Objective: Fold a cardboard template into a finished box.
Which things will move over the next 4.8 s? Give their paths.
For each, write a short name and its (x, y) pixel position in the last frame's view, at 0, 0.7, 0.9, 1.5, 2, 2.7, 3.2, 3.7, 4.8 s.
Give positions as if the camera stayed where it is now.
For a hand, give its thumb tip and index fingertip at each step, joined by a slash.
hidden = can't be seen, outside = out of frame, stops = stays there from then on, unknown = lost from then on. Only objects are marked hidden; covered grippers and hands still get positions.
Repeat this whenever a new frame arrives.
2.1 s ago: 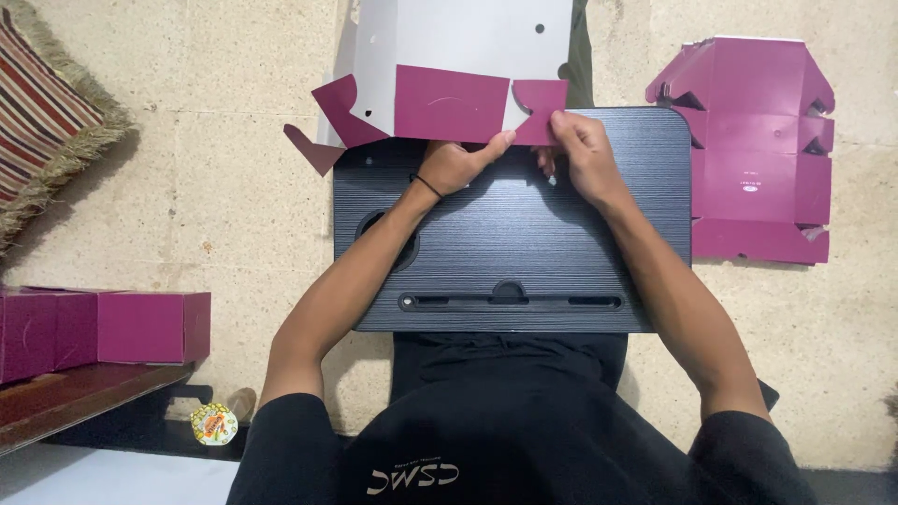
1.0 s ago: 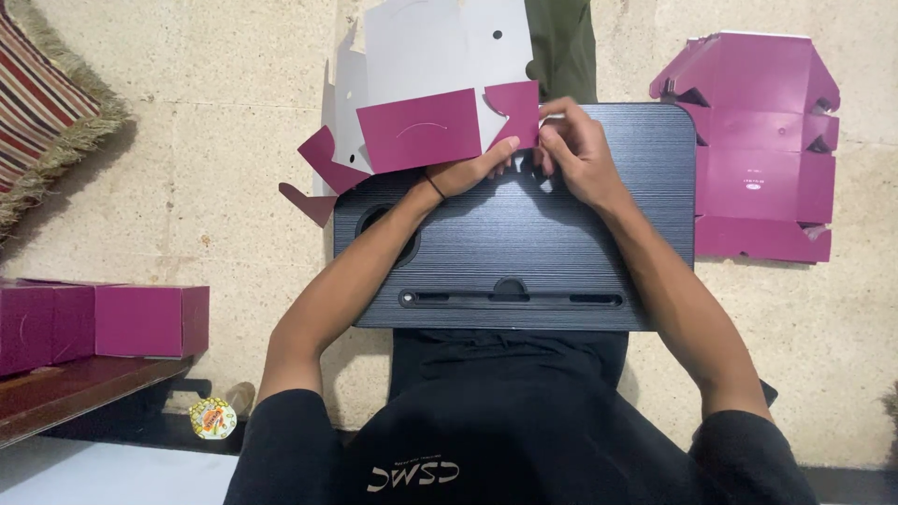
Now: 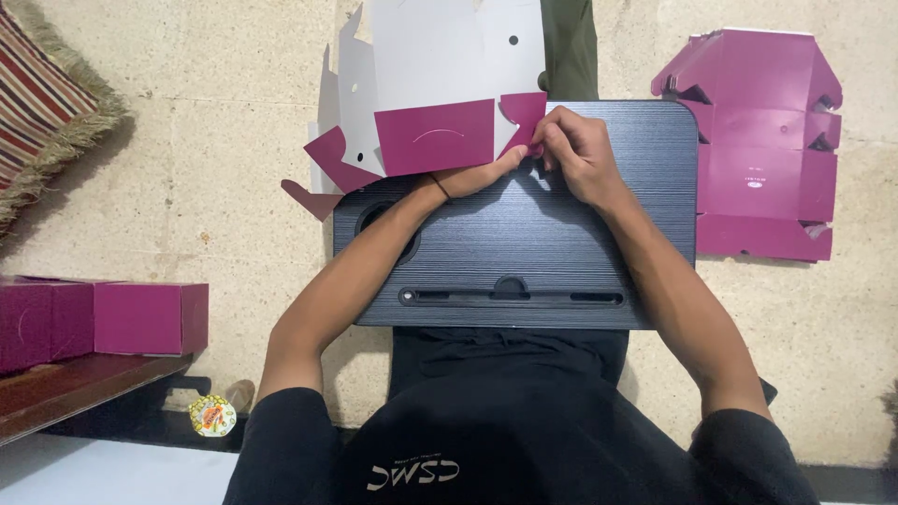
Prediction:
magenta and white cardboard box template: (435, 81) (433, 82) (433, 82) (431, 82) (431, 83) (432, 91) (435, 94) (434, 88) (408, 100)
left hand: (533, 139)/(516, 156) (524, 146)/(513, 158) (525, 146)/(514, 154) (524, 147)/(526, 142) (525, 147)/(530, 136) (526, 147)/(521, 151) (527, 147)/(513, 160) (526, 139)/(518, 165) (526, 143)/(519, 85)
right hand: (543, 123)/(531, 139) (528, 133)/(535, 100) (528, 133)/(534, 101) (526, 134)/(532, 106) (526, 135)/(531, 108) (524, 138)/(530, 110) (527, 136)/(544, 95) (529, 131)/(537, 123) (528, 133)/(525, 99)

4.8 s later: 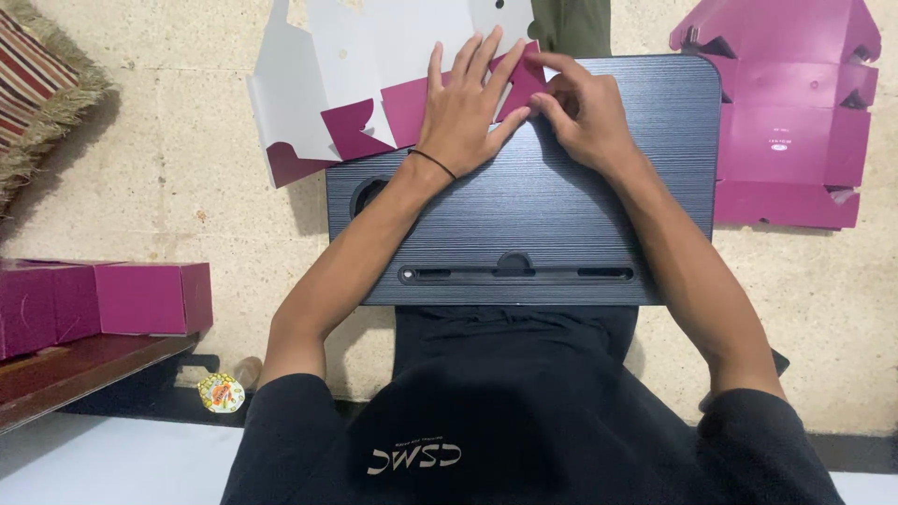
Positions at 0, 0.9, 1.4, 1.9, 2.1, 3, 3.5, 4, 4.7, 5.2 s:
magenta and white cardboard box template: (400, 63) (397, 65) (403, 75) (398, 72) (398, 74) (405, 65) (406, 76) (419, 66) (418, 74) (421, 79)
left hand: (530, 108)/(522, 42) (530, 104)/(522, 40) (529, 104)/(534, 93) (528, 96)/(528, 88) (525, 96)/(529, 75) (502, 93)/(493, 47) (507, 104)/(507, 70) (496, 95)/(528, 65) (506, 94)/(511, 78) (500, 100)/(520, 71)
right hand: (532, 96)/(529, 57) (532, 101)/(541, 35) (518, 120)/(532, 108) (520, 109)/(544, 113) (525, 100)/(553, 107) (555, 74)/(551, 70) (539, 96)/(532, 91) (542, 89)/(544, 87) (541, 85)/(555, 71) (553, 79)/(552, 78)

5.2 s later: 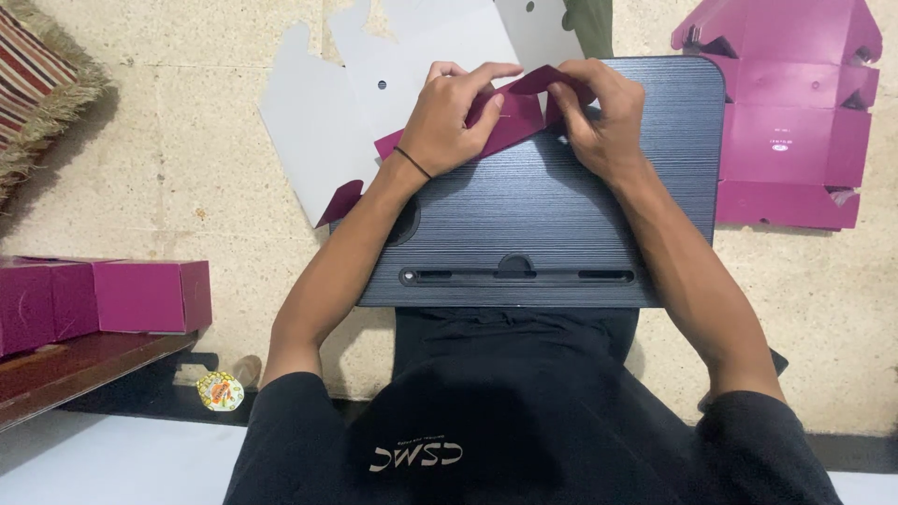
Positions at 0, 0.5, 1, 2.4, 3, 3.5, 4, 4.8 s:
left hand: (502, 99)/(523, 70) (501, 95)/(518, 58) (514, 107)/(520, 86) (518, 119)/(503, 132) (508, 110)/(479, 136) (507, 109)/(474, 129) (500, 117)/(487, 136) (499, 119)/(503, 126)
right hand: (556, 79)/(555, 78) (552, 80)/(550, 79) (553, 82)/(553, 80) (512, 119)/(532, 112) (510, 120)/(535, 106) (516, 121)/(548, 101) (517, 121)/(548, 99) (547, 114)/(563, 116)

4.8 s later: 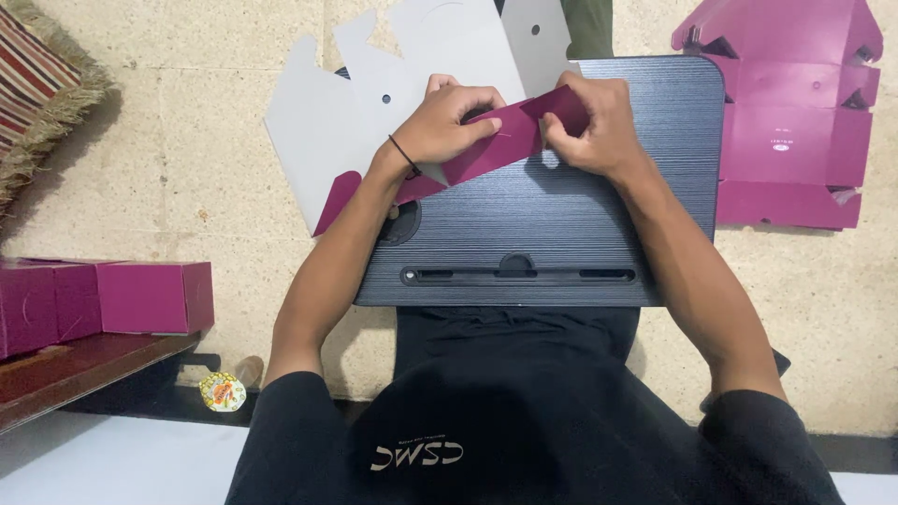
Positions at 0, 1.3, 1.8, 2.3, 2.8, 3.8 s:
magenta and white cardboard box template: (427, 87) (424, 85) (415, 79) (409, 78) (468, 42) (520, 18)
left hand: (499, 119)/(503, 127) (500, 75)/(494, 120) (501, 91)/(462, 128) (504, 112)/(485, 141) (523, 110)/(520, 105) (470, 41)/(431, 33)
right hand: (547, 115)/(564, 117) (543, 100)/(542, 97) (531, 105)/(529, 106) (511, 122)/(505, 125) (568, 73)/(563, 72) (612, 47)/(602, 50)

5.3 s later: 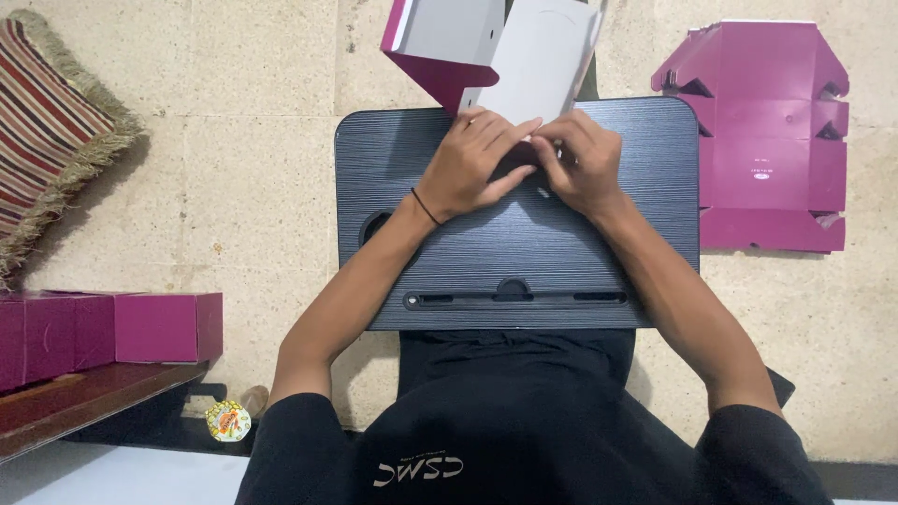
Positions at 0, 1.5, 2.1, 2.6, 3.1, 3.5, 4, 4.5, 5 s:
magenta and white cardboard box template: (505, 70) (510, 93) (516, 95) (497, 94) (512, 93) (557, 96) (566, 90) (588, 88) (583, 91)
left hand: (533, 165)/(536, 120) (512, 162)/(486, 161) (514, 167)/(477, 169) (477, 129)/(456, 160) (453, 149)/(440, 169) (446, 177)/(445, 175) (484, 172)/(454, 174) (489, 144)/(489, 142) (495, 145)/(480, 145)
right hand: (534, 134)/(535, 134) (553, 113)/(550, 106) (554, 110)/(565, 117) (548, 144)/(523, 130) (534, 145)/(527, 145) (543, 128)/(552, 124) (537, 128)/(543, 116) (547, 119)/(557, 112) (533, 134)/(538, 121)

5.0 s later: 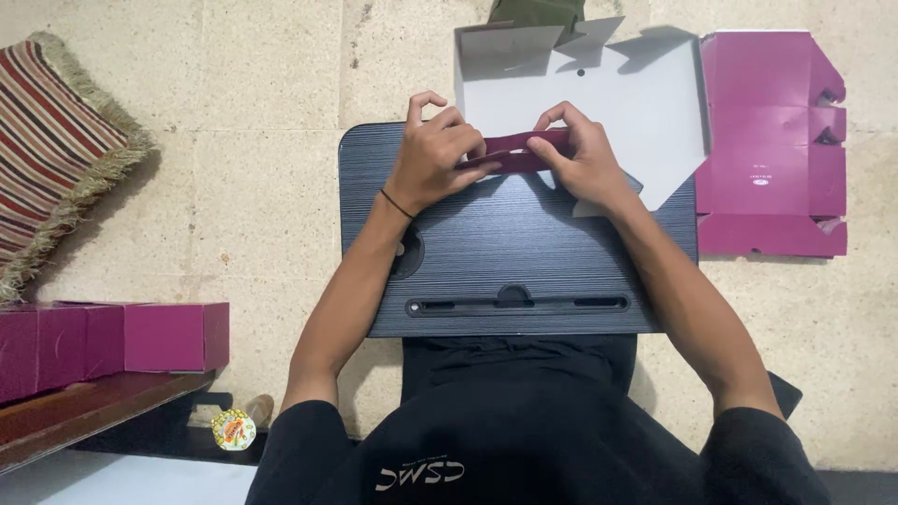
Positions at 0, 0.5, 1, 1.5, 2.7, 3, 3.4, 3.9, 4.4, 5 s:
magenta and white cardboard box template: (578, 101) (576, 101) (576, 101) (560, 85) (539, 82) (545, 80) (560, 81) (556, 78) (533, 79) (538, 128)
left hand: (494, 154)/(479, 154) (505, 148)/(492, 138) (516, 149)/(526, 124) (491, 128)/(482, 128) (481, 128)/(478, 133) (485, 131)/(484, 128) (502, 145)/(503, 141) (507, 152)/(509, 148) (445, 107)/(450, 101) (471, 116)/(462, 115)
right hand: (531, 143)/(535, 131) (535, 134)/(541, 135) (531, 139)/(525, 143) (560, 124)/(557, 122) (577, 126)/(581, 122) (569, 125)/(566, 118) (538, 140)/(539, 129) (524, 146)/(510, 124) (537, 143)/(543, 140) (601, 126)/(600, 118)

